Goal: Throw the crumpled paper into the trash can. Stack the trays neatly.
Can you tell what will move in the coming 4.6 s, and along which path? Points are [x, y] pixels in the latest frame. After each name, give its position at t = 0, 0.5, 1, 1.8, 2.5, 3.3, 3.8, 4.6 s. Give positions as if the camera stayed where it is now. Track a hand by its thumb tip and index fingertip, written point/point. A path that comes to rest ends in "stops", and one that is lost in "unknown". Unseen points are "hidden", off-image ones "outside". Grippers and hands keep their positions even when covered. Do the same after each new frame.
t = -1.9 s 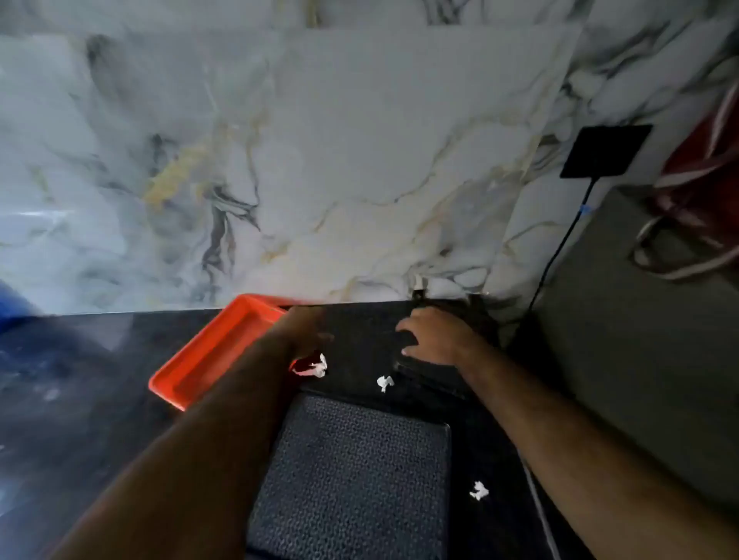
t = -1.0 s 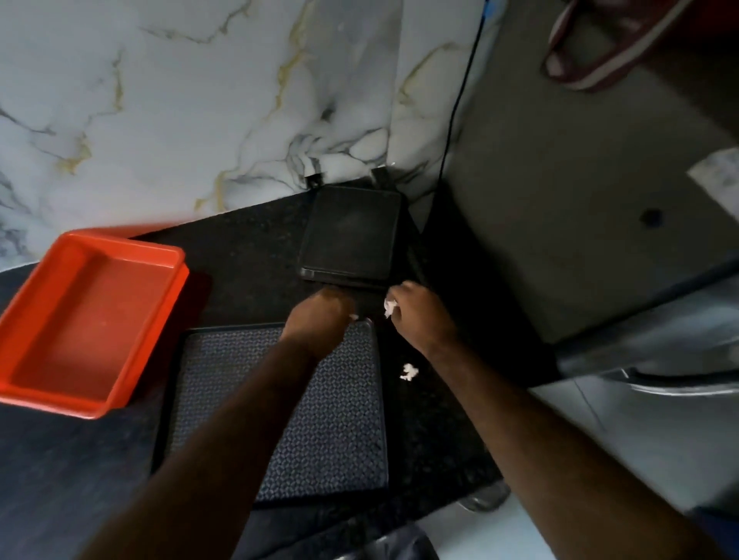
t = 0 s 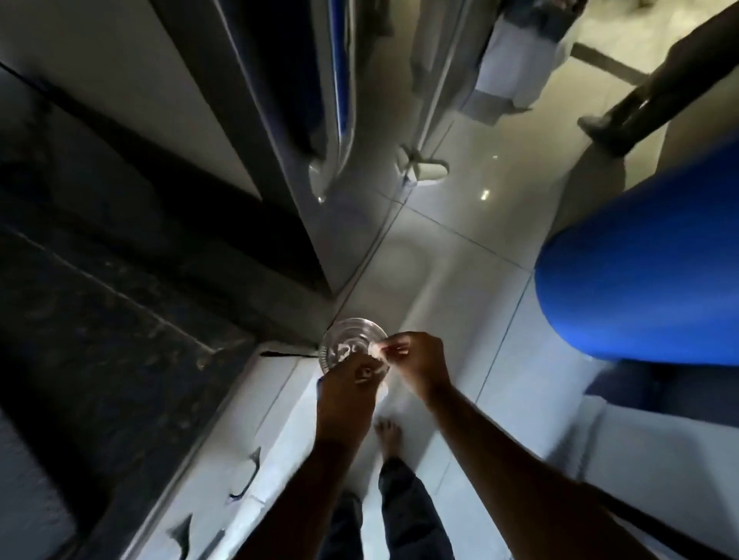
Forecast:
crumpled white paper: [328, 358] [352, 359] hidden hidden hidden hidden hidden hidden
large black patterned tray: [25, 496] [25, 496] [25, 496] [25, 496] outside outside stops
left hand: [381, 372]/[383, 368] [356, 364]/[352, 361] [360, 366]/[343, 346] outside outside outside outside outside
right hand: [379, 351]/[378, 348] [371, 360]/[372, 355] [383, 362]/[396, 330] outside [16, 425]/[28, 387] outside outside outside

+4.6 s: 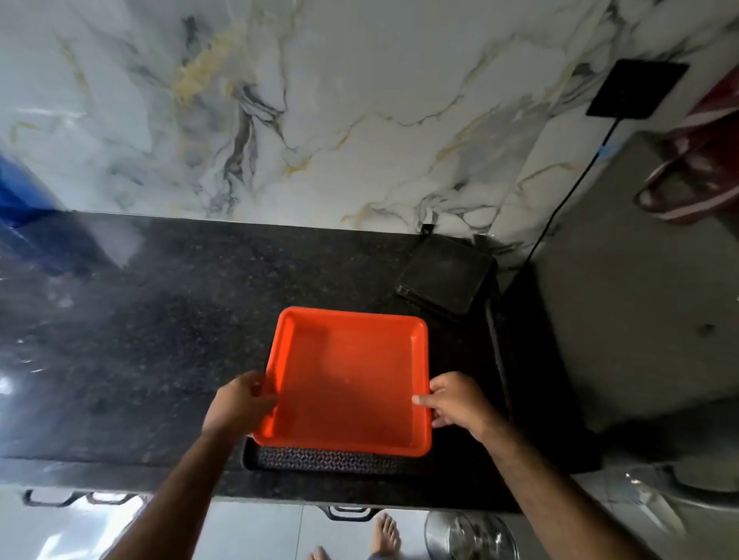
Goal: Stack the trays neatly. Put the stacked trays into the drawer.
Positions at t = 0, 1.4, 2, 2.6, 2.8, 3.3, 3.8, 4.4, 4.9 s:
orange plastic tray: [348, 381] [344, 397] stops
small black tray: [446, 275] [439, 274] [471, 248] [348, 399] [345, 391] [348, 399] stops
wire-rack drawer: [350, 510] [350, 510] [350, 510] [350, 510] [350, 510] [350, 510] [350, 510] [350, 510] [346, 544]
left hand: [274, 405]/[273, 390] [442, 292]/[439, 294] [411, 267]/[423, 271] [285, 399]/[283, 387] [281, 397]/[286, 385] [317, 415]/[301, 408] [256, 470]/[216, 450] outside/[351, 523] outside
right hand: [417, 403]/[428, 407] [457, 255]/[469, 243] [540, 213]/[521, 217] [414, 395]/[413, 389] [402, 395]/[411, 392] [360, 434]/[387, 412] [434, 489]/[472, 464] [438, 546]/[475, 490] outside/[471, 511]

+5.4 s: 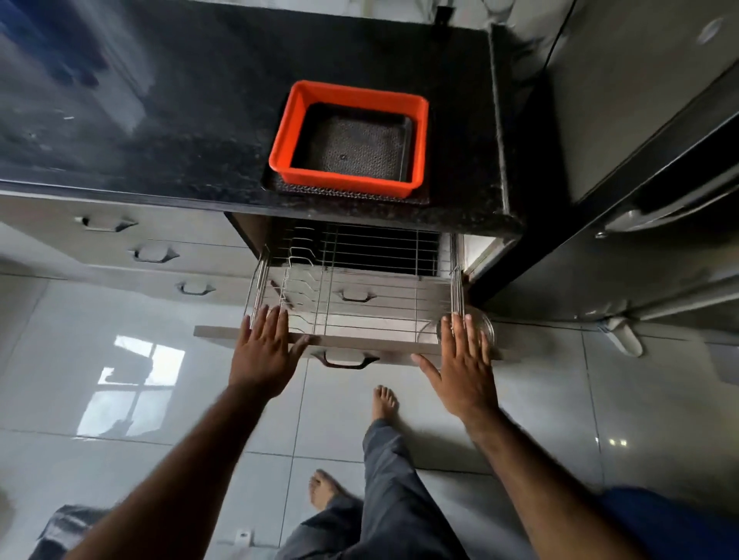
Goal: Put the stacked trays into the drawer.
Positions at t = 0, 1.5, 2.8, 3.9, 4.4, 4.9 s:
large black patterned tray: [346, 193] [348, 197] [372, 314] stops
orange plastic tray: [351, 139] [351, 136] [373, 302] [380, 294] stops
small black tray: [353, 143] [354, 146] [373, 305] [380, 297] stops
wire-rack drawer: [345, 343] [345, 343] [345, 343] [345, 343] [336, 414] [336, 365]
left hand: [305, 333]/[279, 313] [277, 160]/[270, 161] [292, 326]/[290, 332] [292, 290]/[281, 298] [203, 387]/[214, 401] [230, 310]/[258, 330]
right hand: [417, 354]/[450, 321] [428, 176]/[437, 165] [444, 311]/[445, 327] [456, 307]/[460, 323] [508, 400]/[482, 405] [475, 324]/[440, 331]

